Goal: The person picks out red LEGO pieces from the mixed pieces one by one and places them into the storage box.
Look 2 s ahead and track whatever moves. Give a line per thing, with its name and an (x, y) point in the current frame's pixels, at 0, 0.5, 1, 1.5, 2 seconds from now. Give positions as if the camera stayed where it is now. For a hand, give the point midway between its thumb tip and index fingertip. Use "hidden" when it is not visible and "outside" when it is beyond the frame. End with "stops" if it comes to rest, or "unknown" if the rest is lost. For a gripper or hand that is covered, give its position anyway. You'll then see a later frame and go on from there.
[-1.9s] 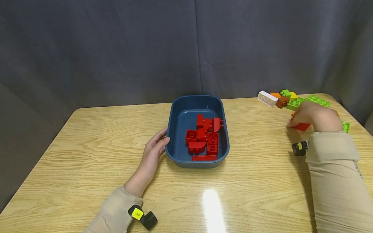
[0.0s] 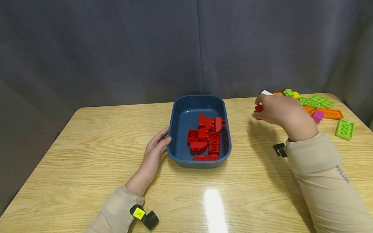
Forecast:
red LEGO brick: hidden (244, 106) (235, 103) (222, 106) (217, 111)

